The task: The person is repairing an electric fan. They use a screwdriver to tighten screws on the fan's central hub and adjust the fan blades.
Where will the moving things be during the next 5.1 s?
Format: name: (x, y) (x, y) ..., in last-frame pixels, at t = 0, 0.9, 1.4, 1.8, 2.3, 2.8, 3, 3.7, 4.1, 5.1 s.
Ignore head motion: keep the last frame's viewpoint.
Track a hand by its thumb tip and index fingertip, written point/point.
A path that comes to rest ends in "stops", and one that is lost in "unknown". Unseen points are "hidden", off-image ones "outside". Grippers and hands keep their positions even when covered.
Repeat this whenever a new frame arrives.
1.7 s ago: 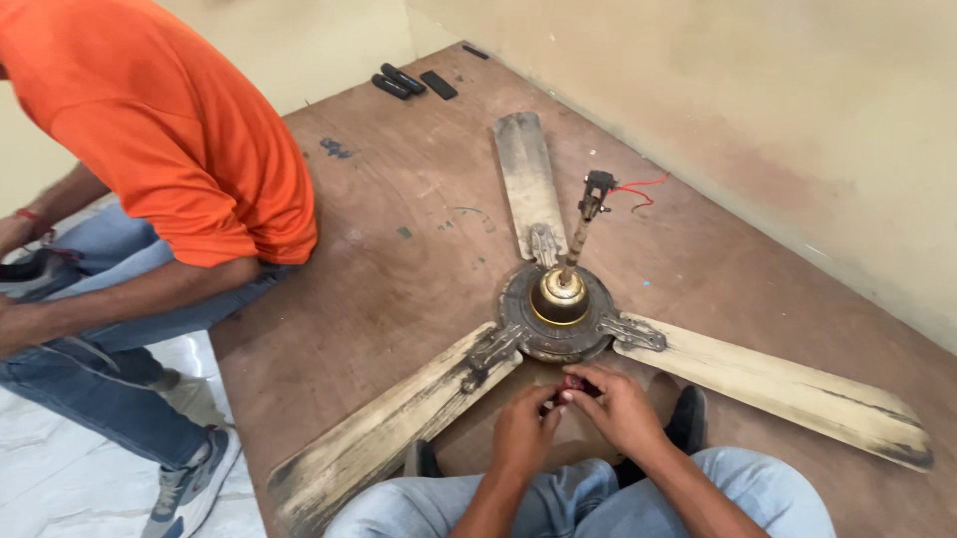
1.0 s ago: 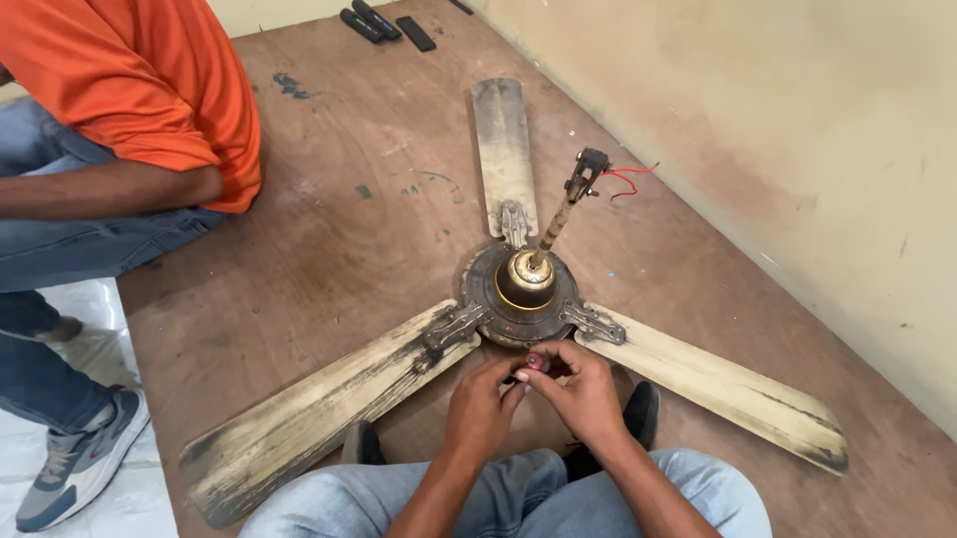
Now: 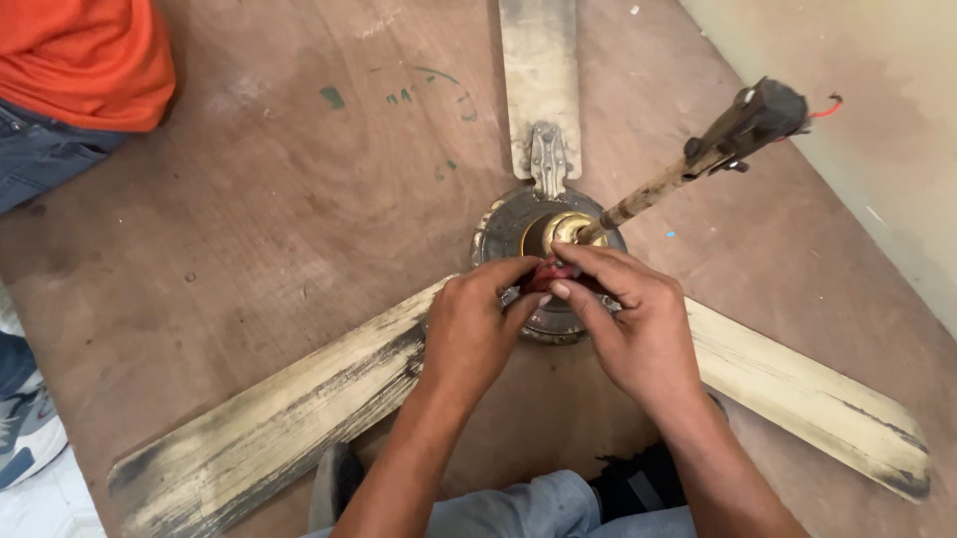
right hand: (562, 290)/(557, 246) (567, 290)/(554, 249) (563, 290)/(548, 249) (561, 289)/(547, 250) (563, 291)/(546, 252) (561, 292)/(546, 252) (561, 293)/(544, 253) (557, 296)/(545, 253) (550, 298)/(541, 259) (547, 303)/(538, 261)

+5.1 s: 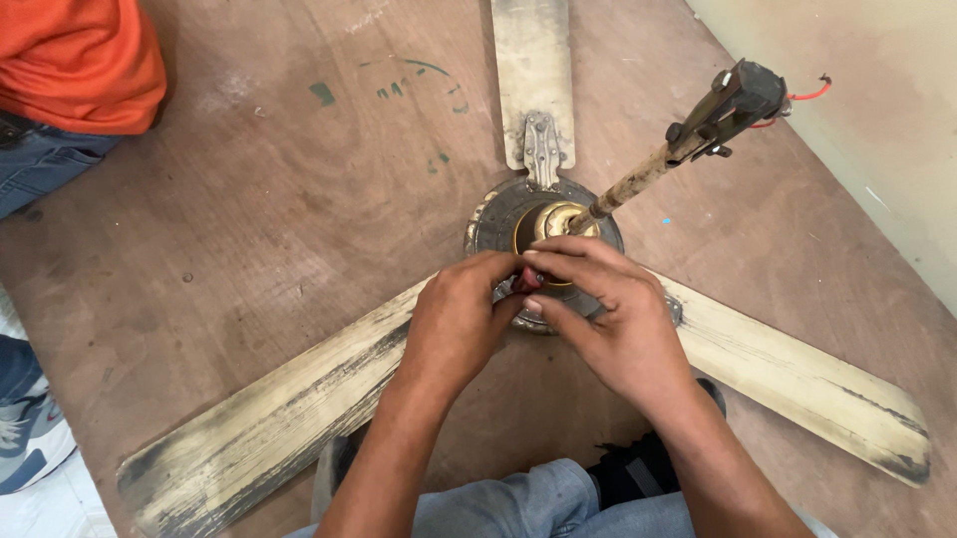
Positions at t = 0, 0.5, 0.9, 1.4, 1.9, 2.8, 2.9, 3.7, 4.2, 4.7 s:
left hand: (525, 300)/(523, 268) (526, 300)/(525, 261) (527, 300)/(526, 260) (525, 300)/(527, 267) (525, 300)/(527, 265) (523, 299)/(525, 264) (521, 302)/(522, 266) (523, 293)/(525, 255) (517, 280)/(523, 244) (519, 283)/(517, 244)

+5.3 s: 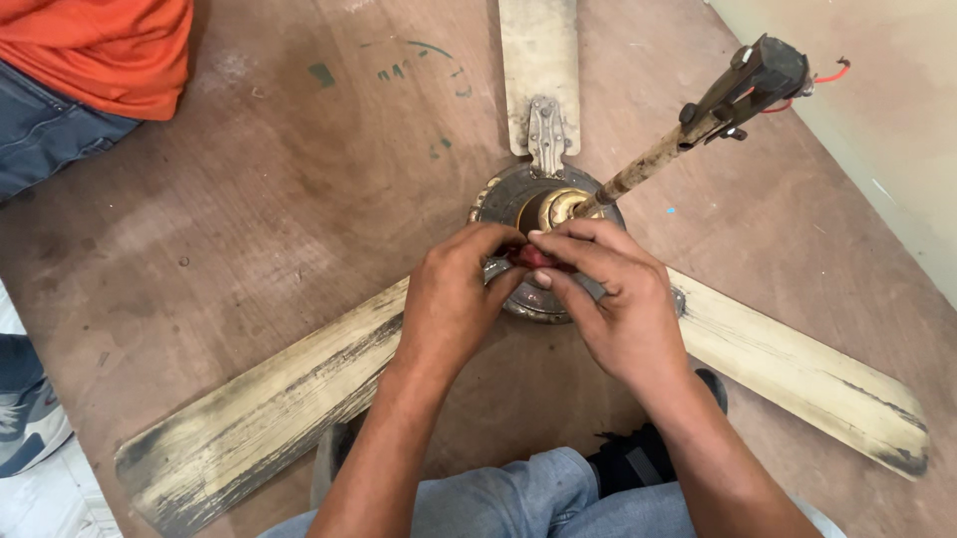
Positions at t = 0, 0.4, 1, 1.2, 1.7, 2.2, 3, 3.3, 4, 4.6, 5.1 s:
red-handled screwdriver: (532, 257) (527, 257) (527, 257) (529, 257) (527, 257) (537, 257) (552, 255) (547, 259) (543, 262) (561, 300) (584, 381)
left hand: (523, 271)/(522, 233) (523, 275)/(522, 235) (520, 278)/(522, 235) (520, 274)/(524, 234) (523, 271)/(524, 232) (528, 275)/(531, 231) (526, 278)/(527, 240) (526, 274)/(528, 241) (518, 287)/(522, 245) (502, 292)/(502, 273) (499, 285)/(497, 273)
right hand: (546, 279)/(537, 233) (543, 280)/(534, 234) (543, 277)/(531, 235) (542, 279)/(534, 234) (542, 278)/(533, 236) (543, 276)/(539, 234) (556, 272)/(550, 227) (551, 275)/(542, 232) (552, 277)/(544, 234) (570, 336)/(552, 308) (500, 386)/(502, 388)

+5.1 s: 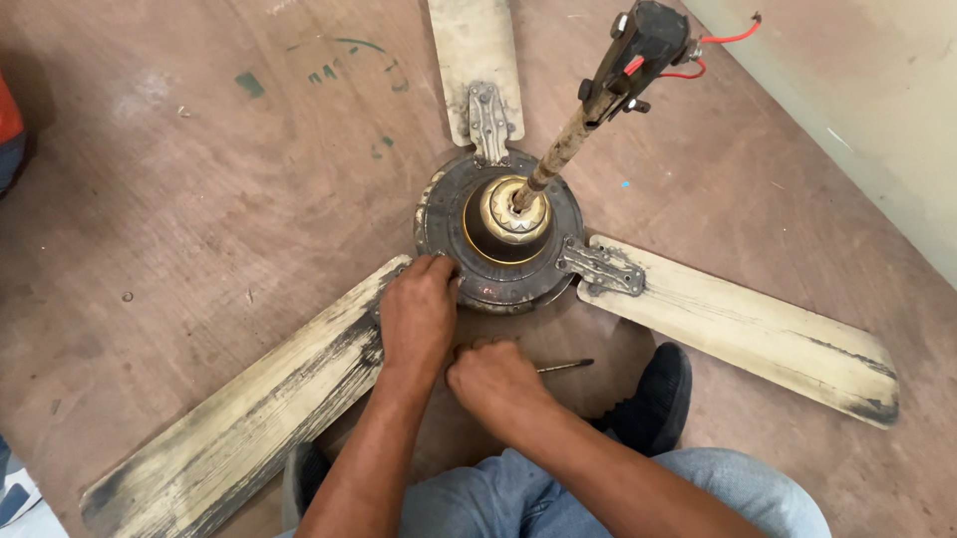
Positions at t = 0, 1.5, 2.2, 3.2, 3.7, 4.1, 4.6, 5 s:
red-handled screwdriver: (550, 368) (522, 385) stops
small dark screw: hidden (495, 241) (495, 239) (515, 234) hidden hidden hidden hidden
left hand: (457, 282)/(453, 270) (483, 231)/(498, 233) (482, 232)/(502, 240) (467, 230)/(475, 226) (446, 267)/(439, 242) (447, 263)/(438, 243) (419, 222)/(413, 229) (420, 298)/(425, 292)
right hand: (473, 381)/(476, 382) (504, 250)/(497, 224) (504, 254)/(496, 223) (513, 249)/(512, 231) (515, 344)/(517, 333) (525, 348)/(527, 344) (516, 359)/(520, 340) (502, 371)/(494, 346)

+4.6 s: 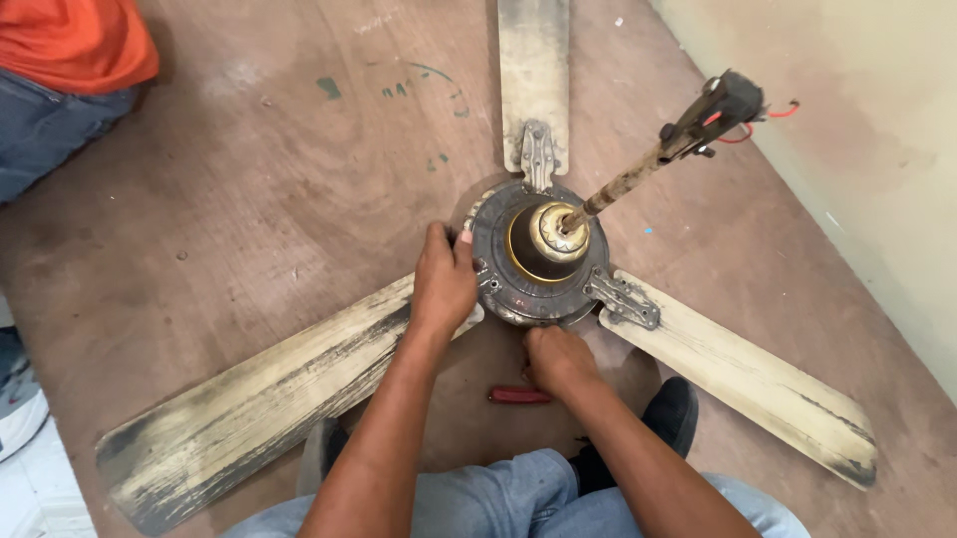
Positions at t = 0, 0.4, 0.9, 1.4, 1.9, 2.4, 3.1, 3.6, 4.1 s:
left hand: (470, 235)/(463, 240) (476, 295)/(479, 292) (528, 366)/(531, 356) (517, 355)/(519, 354) (522, 354)/(525, 359) (516, 351)/(525, 352) stops
right hand: (530, 375)/(535, 359) (523, 380)/(518, 356) (557, 373)/(552, 346) (538, 374)/(537, 357) (543, 372)/(541, 353) (536, 372)/(535, 352) (531, 369)/(529, 352) (541, 367)/(539, 350) (538, 367)/(537, 350)

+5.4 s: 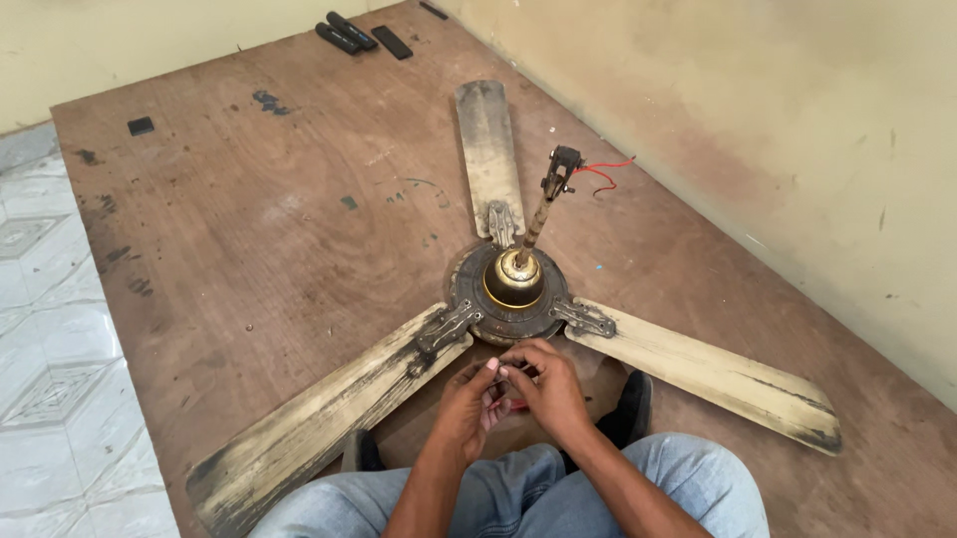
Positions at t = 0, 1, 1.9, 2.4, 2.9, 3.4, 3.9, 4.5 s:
worn cream fan blade: (332, 414) (332, 414) (332, 414) (337, 414) (340, 409) (294, 352) (336, 318) (353, 333)
left hand: (492, 358)/(498, 363) (493, 358)/(501, 360) (486, 362)/(495, 368) (410, 380)/(412, 383) (394, 388)/(391, 382) (378, 356)/(357, 346) (401, 351)/(388, 331) (408, 359)/(397, 339)
right hand: (505, 372)/(505, 357) (505, 372)/(502, 354) (517, 354)/(516, 345) (532, 374)/(532, 362) (539, 384)/(537, 382) (529, 377)/(529, 366) (551, 324)/(535, 322) (552, 332)/(535, 324)

